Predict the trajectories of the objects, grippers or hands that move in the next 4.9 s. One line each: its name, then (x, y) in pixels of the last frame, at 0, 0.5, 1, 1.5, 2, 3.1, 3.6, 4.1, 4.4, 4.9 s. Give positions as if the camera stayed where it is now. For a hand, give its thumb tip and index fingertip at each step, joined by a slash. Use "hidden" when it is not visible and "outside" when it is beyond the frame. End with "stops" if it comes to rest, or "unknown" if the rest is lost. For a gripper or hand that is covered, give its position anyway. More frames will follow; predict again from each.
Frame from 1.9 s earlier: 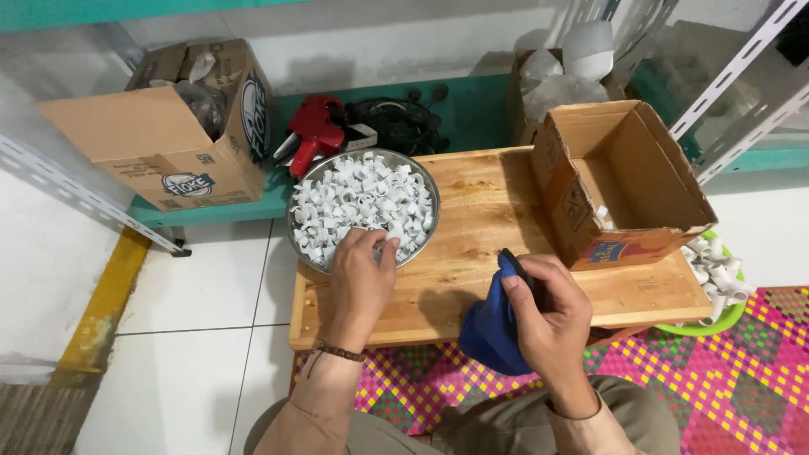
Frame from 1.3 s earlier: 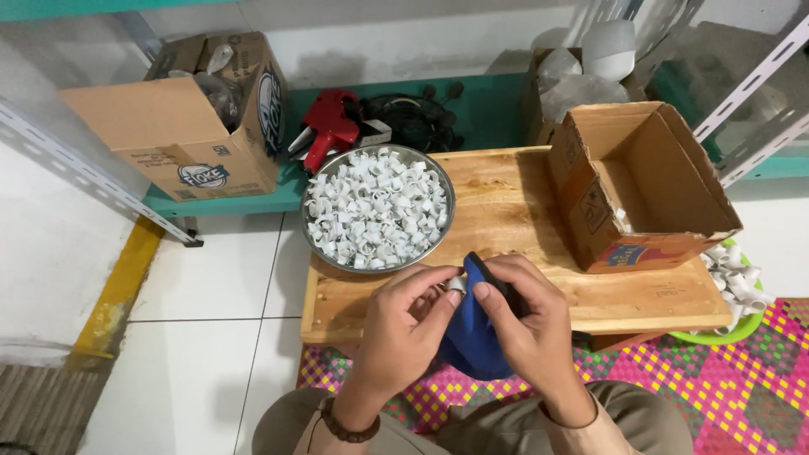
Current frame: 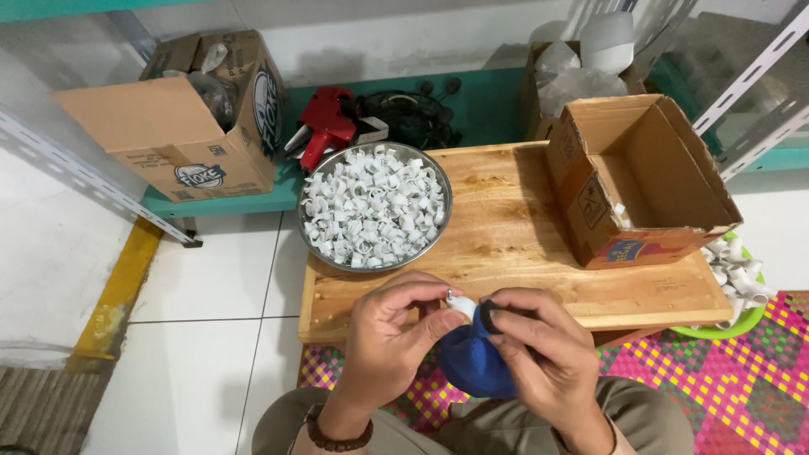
white plastic cable clip with nail: (463, 305) (462, 308) (461, 311) (459, 312) (464, 324) (474, 311) (472, 312) (473, 311) (468, 313) (468, 315)
left hand: (459, 321)/(454, 301) (455, 320)/(453, 299) (464, 327)/(465, 309) (455, 322)/(465, 302) (461, 326)/(471, 309) (476, 330)/(478, 297) (487, 334)/(485, 297) (475, 330)/(480, 300) (466, 327)/(470, 302) (469, 329)/(462, 309)
right hand: (495, 341)/(490, 321) (497, 342)/(491, 322) (493, 334)/(485, 312) (489, 335)/(485, 318) (487, 339)/(479, 315) (497, 321)/(501, 302) (497, 324)/(501, 305) (497, 331)/(504, 314) (497, 331)/(499, 315) (496, 343)/(501, 323)

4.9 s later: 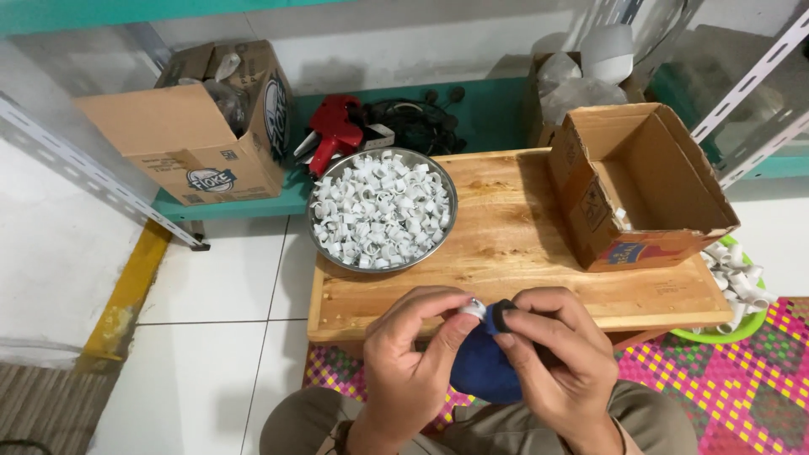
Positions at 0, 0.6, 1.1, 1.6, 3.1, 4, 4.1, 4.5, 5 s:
blue cloth with black trim: (484, 360) (481, 361) (478, 361) (475, 347) (470, 332) (464, 339) (465, 339) (459, 336) (456, 334)
white plastic cable clip with nail: (474, 308) (475, 312) (477, 309) (473, 280) (465, 270) (459, 272) (459, 273) (451, 273) (448, 273)
left hand: (475, 322)/(469, 302) (473, 327)/(470, 315) (473, 316)/(477, 302) (474, 300)/(475, 268) (464, 287)/(472, 258) (457, 288)/(453, 266) (457, 290)/(453, 270) (446, 290)/(449, 270) (445, 288)/(448, 266)
right hand: (500, 338)/(505, 318) (499, 339)/(499, 318) (494, 336)/(500, 312) (493, 319)/(498, 303) (488, 285)/(492, 268) (477, 289)/(488, 274) (478, 291)/(488, 274) (472, 295)/(478, 280) (467, 294)/(479, 275)

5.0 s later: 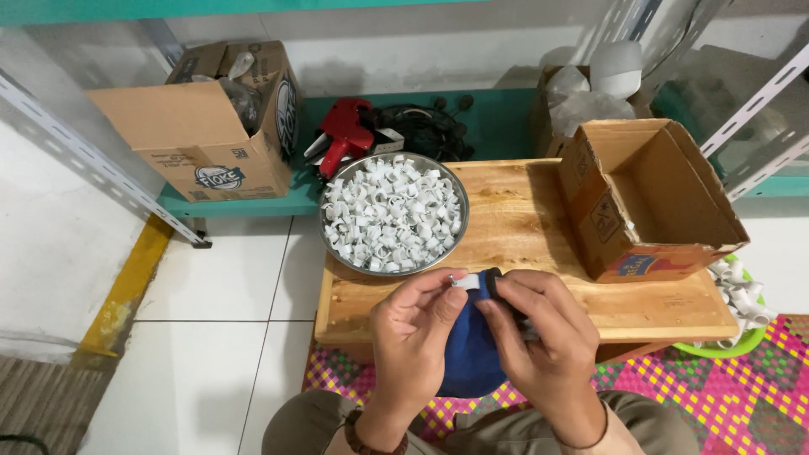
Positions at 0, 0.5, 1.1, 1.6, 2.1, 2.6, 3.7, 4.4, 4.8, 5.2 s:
blue cloth with black trim: (473, 344) (472, 350) (482, 350) (474, 355) (473, 356) (475, 356) (482, 354) (582, 328) (609, 318) (596, 321)
white plastic cable clip with nail: (466, 282) (475, 293) (486, 290) (486, 290) (487, 291) (485, 294) (492, 287) (623, 230) (644, 219) hidden
left hand: (464, 298)/(467, 276) (470, 308)/(479, 284) (478, 311)/(478, 288) (478, 312)/(479, 283) (476, 309)/(480, 285) (476, 312)/(477, 290) (480, 309)/(481, 288) (608, 237)/(608, 233) (642, 221)/(635, 214) (612, 232)/(609, 229)
right hand: (484, 304)/(498, 285) (498, 303)/(503, 291) (495, 315)/(502, 296) (488, 318)/(492, 297) (485, 317)/(486, 295) (486, 320)/(489, 298) (496, 318)/(504, 302) (641, 259)/(649, 248) (666, 235)/(679, 229) (651, 242)/(662, 235)

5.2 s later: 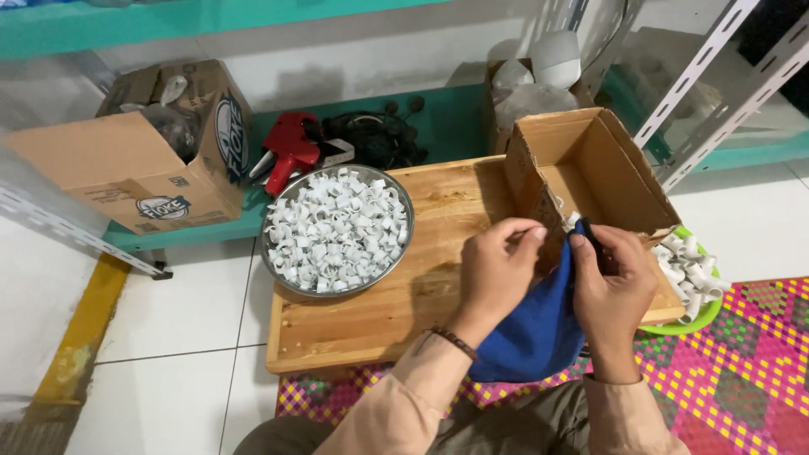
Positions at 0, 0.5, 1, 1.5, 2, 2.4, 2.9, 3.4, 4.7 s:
blue cloth with black trim: (536, 322) (486, 327) (468, 335) (456, 341) (413, 350) (412, 364) (410, 367) (415, 371) (425, 376)
white plastic cable clip with nail: hidden hidden hidden (340, 255) (403, 292) (413, 319) (409, 311) (414, 318) (422, 326)
left hand: (539, 235)/(538, 231) (372, 251)/(360, 255) (364, 253)/(355, 260) (348, 245)/(348, 232) (383, 293)/(408, 287) (400, 331)/(413, 309) (400, 331)/(404, 302) (409, 339)/(414, 314) (413, 343)/(419, 319)
right hand: (579, 240)/(589, 232) (495, 267)/(504, 253) (461, 280)/(464, 267) (430, 288)/(435, 274) (424, 295)/(426, 280) (425, 320)/(429, 303) (436, 339)/(429, 324) (432, 342)/(432, 324) (448, 348)/(447, 327)

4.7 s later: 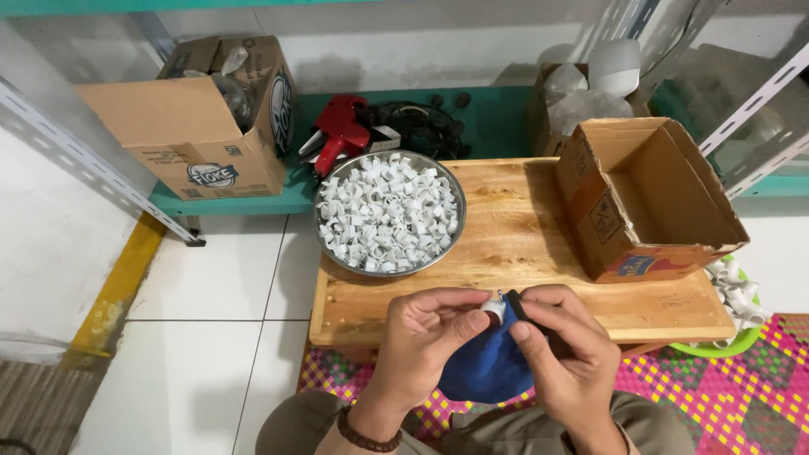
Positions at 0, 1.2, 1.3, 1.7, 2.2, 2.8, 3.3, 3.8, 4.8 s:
white plastic cable clip with nail: (493, 307) (485, 307) (486, 307) (485, 300) (485, 306) (484, 307) (485, 312) (484, 312) (477, 311)
left hand: (484, 323)/(488, 301) (472, 311)/(482, 293) (474, 311)/(484, 293) (486, 317)/(495, 287) (480, 319)/(499, 296) (484, 327)/(482, 302) (482, 334)/(481, 308) (481, 332)/(477, 307) (470, 325)/(469, 301)
right hand: (513, 332)/(514, 312) (506, 341)/(508, 322) (505, 341)/(510, 321) (502, 337)/(508, 317) (503, 331)/(507, 313) (503, 323)/(513, 308) (509, 330)/(515, 313) (507, 333)/(512, 315) (501, 343)/(507, 323)

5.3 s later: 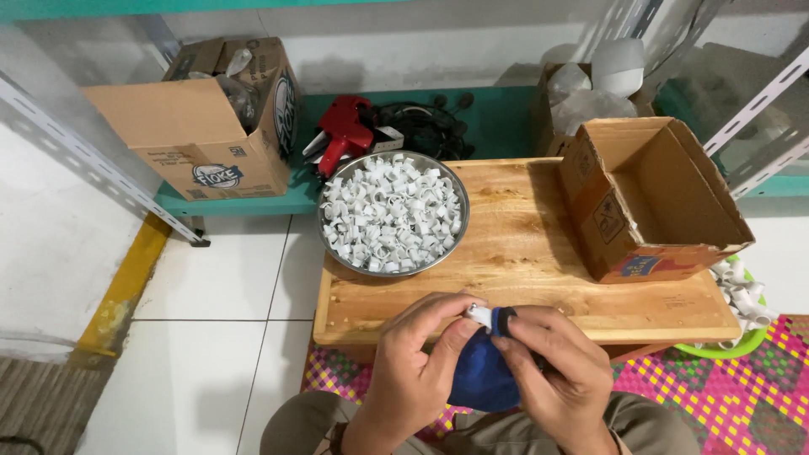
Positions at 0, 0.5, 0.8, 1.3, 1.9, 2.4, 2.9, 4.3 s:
left hand: (473, 328)/(474, 304) (479, 326)/(493, 309) (485, 332)/(494, 292) (490, 341)/(490, 306) (484, 336)/(495, 306) (474, 328)/(490, 297) (473, 323)/(486, 302) (479, 330)/(483, 310)
right hand: (503, 348)/(509, 328) (499, 344)/(505, 322) (497, 337)/(510, 314) (496, 341)/(513, 318) (488, 345)/(509, 316) (484, 337)/(502, 307) (484, 340)/(502, 314) (495, 339)/(491, 321)

